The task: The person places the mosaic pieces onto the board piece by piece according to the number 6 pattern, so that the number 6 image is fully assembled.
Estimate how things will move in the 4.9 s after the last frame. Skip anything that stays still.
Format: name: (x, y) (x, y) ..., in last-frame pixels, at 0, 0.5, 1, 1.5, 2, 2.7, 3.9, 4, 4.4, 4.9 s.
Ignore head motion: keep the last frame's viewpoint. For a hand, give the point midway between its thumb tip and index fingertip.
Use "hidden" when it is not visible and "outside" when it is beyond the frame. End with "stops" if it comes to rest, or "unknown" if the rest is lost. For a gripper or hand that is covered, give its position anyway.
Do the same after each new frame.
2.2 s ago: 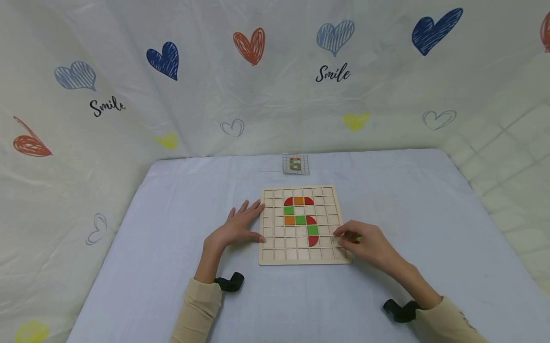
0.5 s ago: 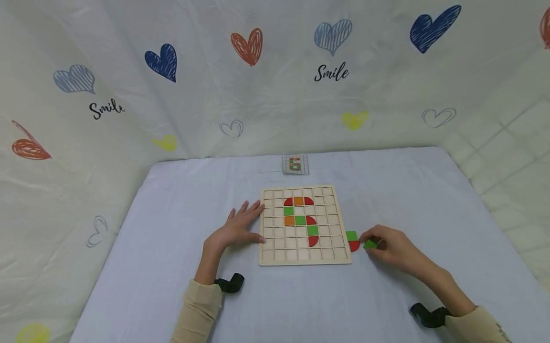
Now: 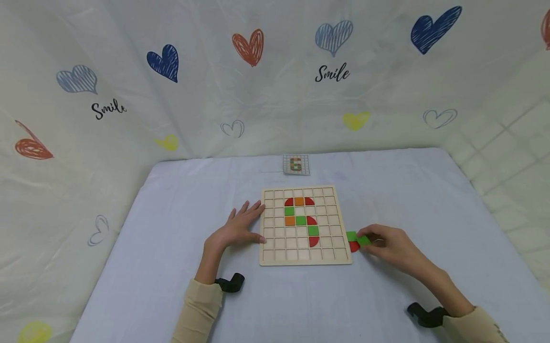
green square mosaic tile: (363, 241) (351, 242) (337, 241) (325, 241) (315, 240) (305, 242) stops
right hand: (367, 245) (359, 243) (345, 243) (333, 244) (324, 243) (313, 244) (325, 243) (329, 243) (342, 241) (358, 241)

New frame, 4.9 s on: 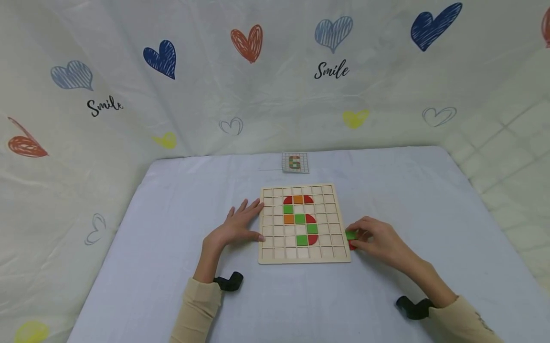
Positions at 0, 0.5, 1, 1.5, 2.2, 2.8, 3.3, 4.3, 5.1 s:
red quarter-circle mosaic tile: (352, 247) (353, 244) (353, 246) (355, 245) (353, 238) (342, 236) (329, 235) (302, 234) (291, 239)
right hand: (357, 239) (363, 246) (360, 250) (357, 247) (356, 244) (344, 244) (331, 241) (305, 239) (296, 238)

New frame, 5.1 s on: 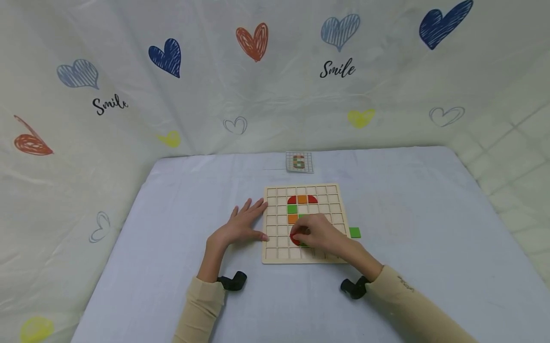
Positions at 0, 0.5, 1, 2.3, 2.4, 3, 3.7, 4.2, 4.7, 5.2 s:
green square mosaic tile: (355, 232) (355, 232) hidden (354, 232) (355, 231) (357, 232) (354, 231) (338, 223) (319, 220) (307, 223)
right hand: (300, 238) (303, 238) (323, 231) (362, 233) (360, 234) (360, 234) (360, 233) (345, 224) (327, 221) (316, 225)

